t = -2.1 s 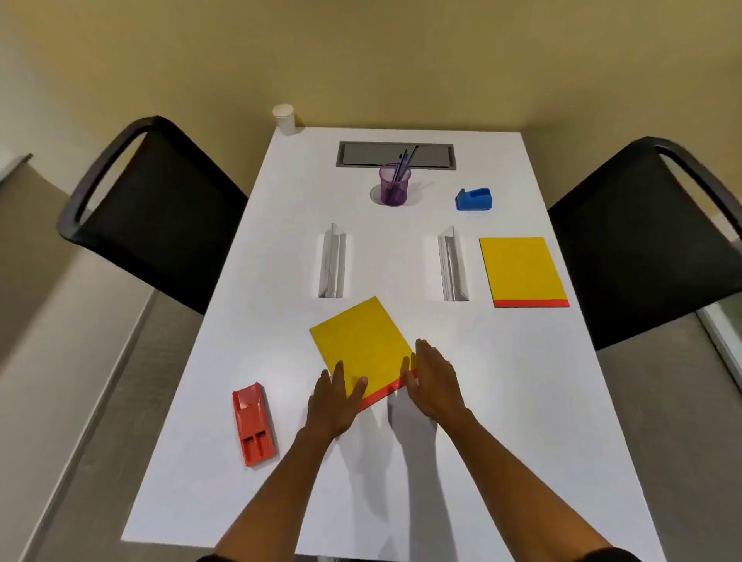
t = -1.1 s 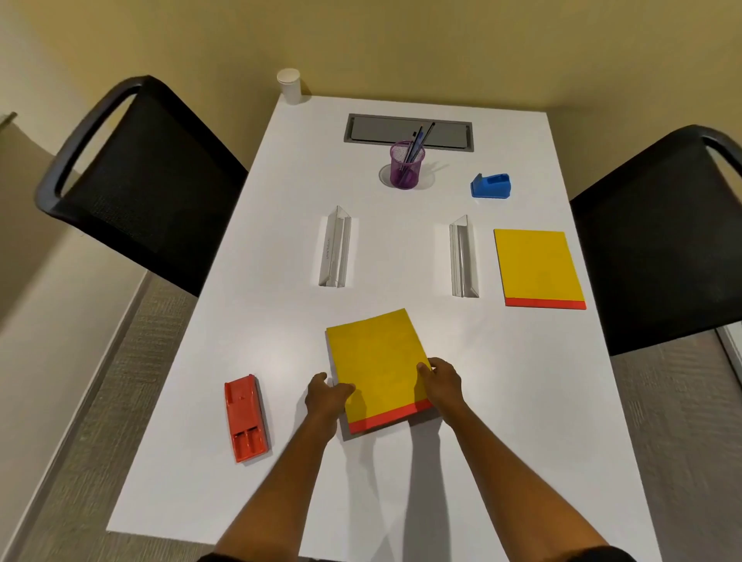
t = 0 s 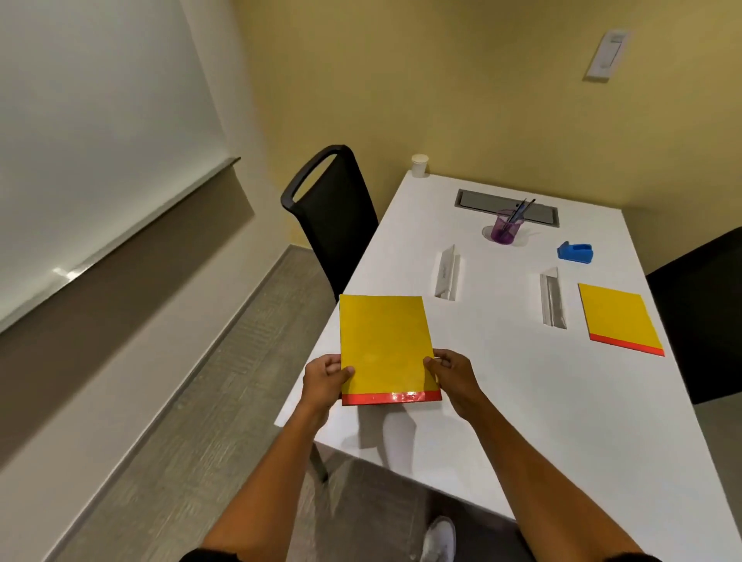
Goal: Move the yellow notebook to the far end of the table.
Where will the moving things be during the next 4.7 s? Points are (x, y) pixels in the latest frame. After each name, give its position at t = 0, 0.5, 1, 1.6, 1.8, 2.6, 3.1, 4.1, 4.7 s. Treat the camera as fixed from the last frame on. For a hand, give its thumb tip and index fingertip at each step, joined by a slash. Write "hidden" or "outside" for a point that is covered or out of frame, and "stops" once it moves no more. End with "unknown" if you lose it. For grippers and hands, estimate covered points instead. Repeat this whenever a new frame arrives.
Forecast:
yellow notebook with red spine: (386, 348) (238, 374) (168, 321) (185, 221) (205, 189) (299, 101) (380, 101) (444, 126) (466, 163)
left hand: (351, 370)/(349, 363) (192, 411)/(197, 398) (127, 347)/(129, 337) (150, 232)/(153, 228) (173, 196)/(177, 194) (275, 105)/(280, 103) (358, 101)/(364, 100) (434, 133)/(432, 128) (456, 161)/(455, 157)
right hand: (426, 359)/(425, 354) (283, 377)/(289, 373) (210, 325)/(210, 323) (215, 230)/(214, 230) (228, 199)/(230, 199) (311, 109)/(318, 111) (387, 114)/(393, 117) (443, 148)/(443, 144) (461, 181)/(464, 188)

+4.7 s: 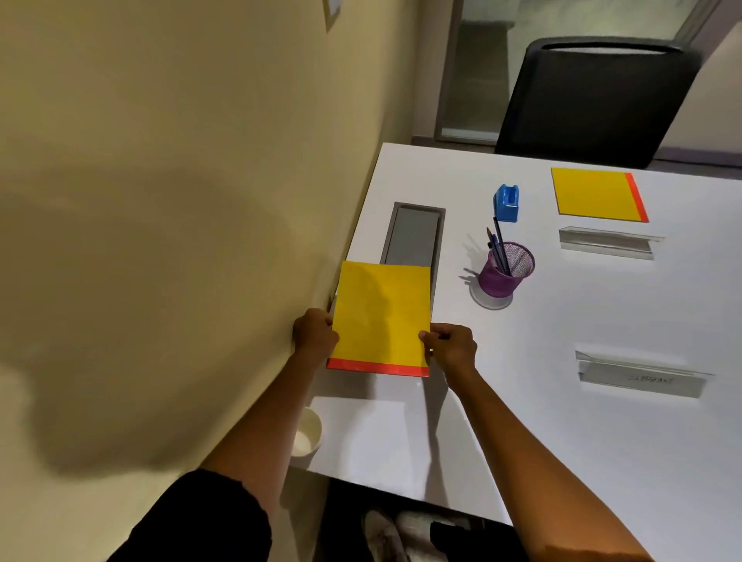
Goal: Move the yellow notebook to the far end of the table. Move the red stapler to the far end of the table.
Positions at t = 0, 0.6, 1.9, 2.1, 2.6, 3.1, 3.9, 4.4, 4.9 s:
yellow notebook with red spine: (381, 317) (377, 324) (380, 296) (383, 278) (381, 270) stops
left hand: (331, 338)/(334, 340) (336, 340)/(334, 335) (346, 312)/(339, 289) (352, 295)/(346, 272) (363, 291)/(351, 267) (366, 289)/(349, 264) (456, 390)/(412, 333) outside/(668, 447) outside
right hand: (420, 334)/(426, 330) (405, 338)/(407, 342) (412, 318)/(411, 315) (416, 298)/(417, 296) (415, 289)/(415, 284) (417, 285)/(427, 274) (473, 368)/(521, 311) outside outside

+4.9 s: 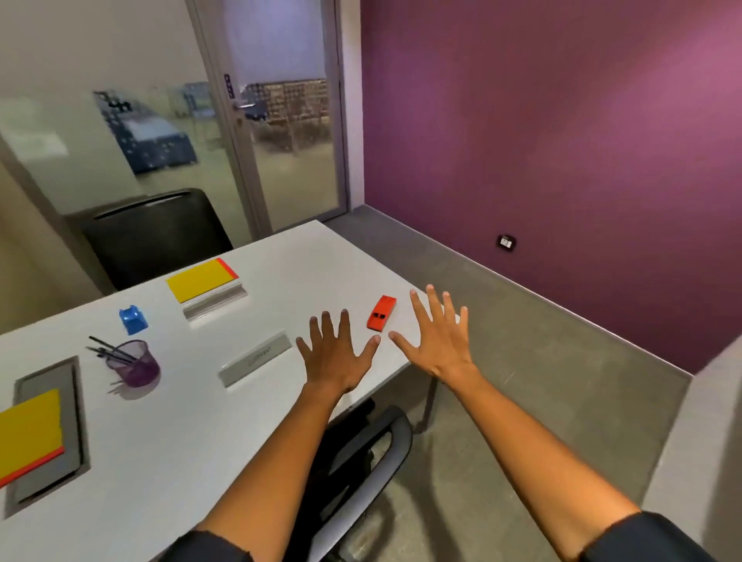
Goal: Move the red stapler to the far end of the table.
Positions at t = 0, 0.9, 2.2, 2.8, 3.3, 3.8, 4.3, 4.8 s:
red stapler: (381, 313) (381, 313) (381, 313) (381, 316) (380, 318) (373, 307) (352, 325) (280, 435)
left hand: (378, 337)/(344, 307) (523, 253)/(498, 241) (400, 292)/(373, 289) (387, 321)/(367, 315) (390, 318)/(375, 319) (394, 306)/(374, 308) (384, 325)/(366, 328) (337, 446)/(299, 465)
right hand: (392, 330)/(416, 289) (535, 253)/(553, 233) (411, 276)/(391, 260) (396, 301)/(374, 293) (390, 299)/(377, 300) (385, 285)/(368, 285) (364, 301)/(342, 299) (299, 396)/(257, 396)

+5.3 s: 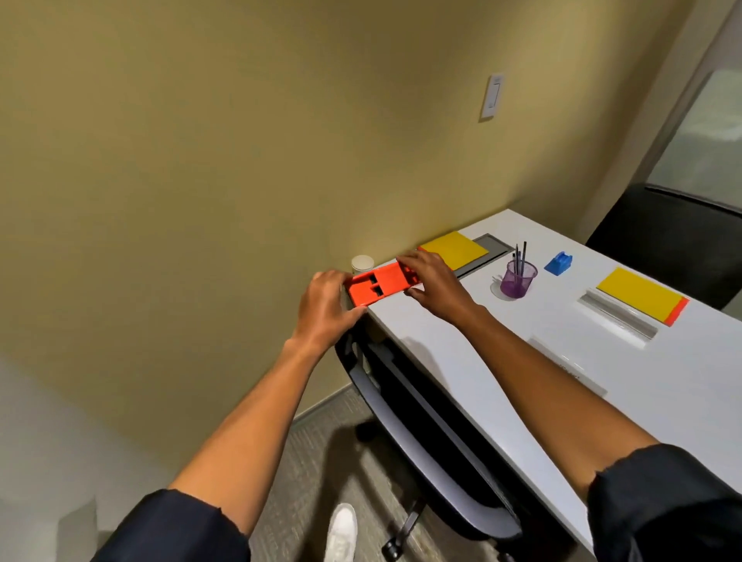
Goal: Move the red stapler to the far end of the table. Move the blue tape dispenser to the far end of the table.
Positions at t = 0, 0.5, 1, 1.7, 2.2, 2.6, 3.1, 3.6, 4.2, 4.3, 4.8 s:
red stapler: (380, 283) (386, 233) (404, 226) (418, 253) (408, 266) (396, 270) (400, 266) stops
left hand: (365, 305)/(351, 280) (365, 243)/(359, 225) (379, 223)/(382, 205) (396, 237)/(403, 228) (404, 237)/(406, 232) (408, 221)/(415, 217) (408, 219)/(413, 215) (405, 222)/(408, 217) (413, 224)/(413, 219) (414, 226)/(415, 222) (438, 231)/(448, 215)
right hand: (409, 290)/(402, 256) (402, 238)/(405, 211) (410, 228)/(415, 210) (424, 250)/(429, 239) (418, 248)/(417, 240) (404, 256)/(405, 246) (405, 255)/(415, 256) (396, 254)/(405, 257) (424, 245)/(450, 242) (429, 244)/(458, 239) (457, 242)/(502, 228)

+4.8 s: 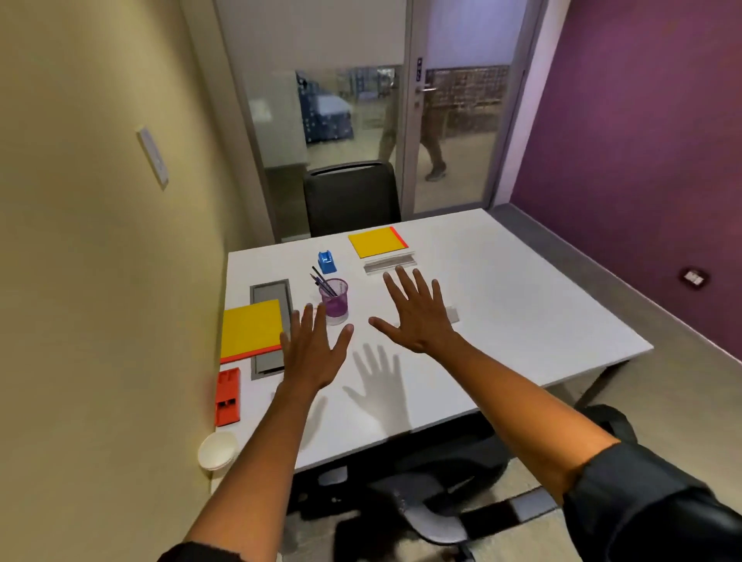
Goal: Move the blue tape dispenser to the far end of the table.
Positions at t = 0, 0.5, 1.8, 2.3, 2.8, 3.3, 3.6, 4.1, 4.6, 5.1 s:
left hand: (348, 325)/(319, 302) (534, 320)/(500, 287) outside outside/(713, 206) (671, 187)/(642, 181) (578, 172)/(554, 172) (541, 154)/(521, 154) (486, 137)/(469, 139) (431, 133)/(416, 136) (366, 125)/(352, 127)
right hand: (372, 317)/(389, 272) (553, 316)/(582, 275) outside outside (685, 179)/(681, 162) (590, 165)/(578, 152) (549, 151)/(540, 138) (490, 132)/(479, 124) (433, 131)/(422, 122) (368, 126)/(354, 120)

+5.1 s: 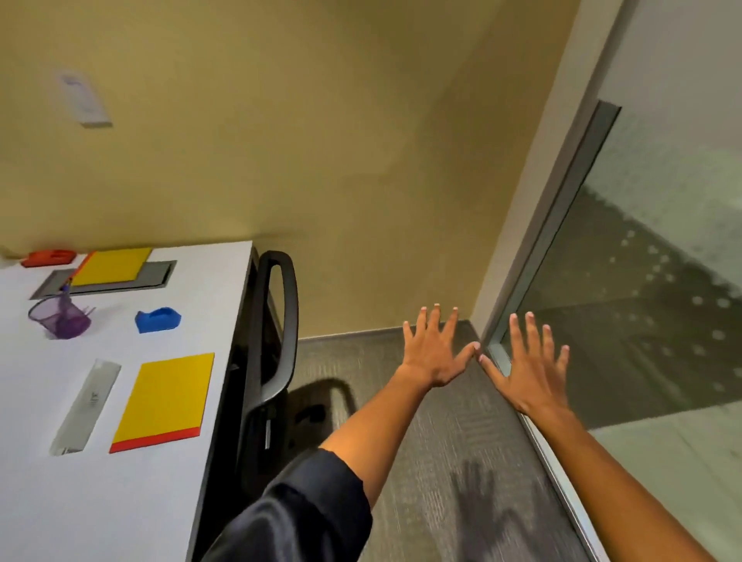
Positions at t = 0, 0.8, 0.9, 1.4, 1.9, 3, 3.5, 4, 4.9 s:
blue tape dispenser: (158, 320) (158, 320) (158, 320) (158, 320) (158, 320) (165, 285) (181, 243) (180, 240) (181, 231)
left hand: (475, 343)/(452, 309) (354, 193)/(328, 185) (332, 192)/(306, 186) (225, 212)/(196, 217) (170, 282)/(138, 300) (175, 291)/(146, 305) (185, 259)/(159, 268) (181, 254)/(154, 263) (172, 267)/(142, 279)
right hand: (483, 355)/(517, 318) (364, 209)/(365, 185) (344, 207)/(344, 183) (245, 218)/(233, 195) (179, 275)/(154, 260) (175, 281)/(172, 277) (188, 243)/(187, 240) (186, 243)/(185, 238) (168, 254)/(156, 244)

